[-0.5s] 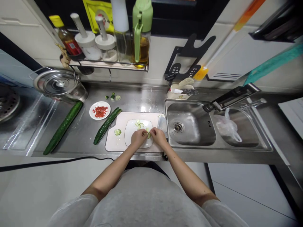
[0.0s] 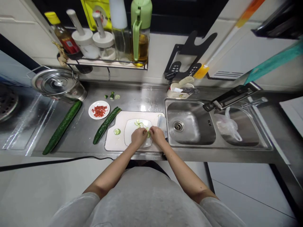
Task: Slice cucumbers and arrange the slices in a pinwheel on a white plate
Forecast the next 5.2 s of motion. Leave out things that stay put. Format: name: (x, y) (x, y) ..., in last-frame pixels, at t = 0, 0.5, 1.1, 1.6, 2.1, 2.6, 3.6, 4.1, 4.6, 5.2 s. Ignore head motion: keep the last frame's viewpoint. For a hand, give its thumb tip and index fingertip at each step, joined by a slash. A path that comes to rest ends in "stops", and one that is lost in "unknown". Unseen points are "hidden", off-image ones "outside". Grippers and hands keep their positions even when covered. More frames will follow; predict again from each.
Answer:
thin cucumber slice: hidden hidden hidden hidden hidden hidden (117, 131) (118, 131) (126, 134) (131, 135)
left hand: (146, 132)/(146, 132) (147, 132)/(146, 132) (147, 131)/(146, 132) (147, 131)/(146, 132) (129, 124)/(128, 123) (110, 132)/(109, 131) (115, 132)/(115, 129) (118, 130)/(116, 129) (126, 135)/(125, 130) (130, 134)/(129, 131)
right hand: (151, 130)/(150, 131) (150, 130)/(151, 130) (153, 132)/(154, 133) (153, 132)/(153, 133) (163, 130)/(162, 128) (171, 132)/(170, 130) (167, 135)/(168, 133) (151, 134)/(151, 131) (129, 133)/(128, 134) (134, 136)/(132, 137)

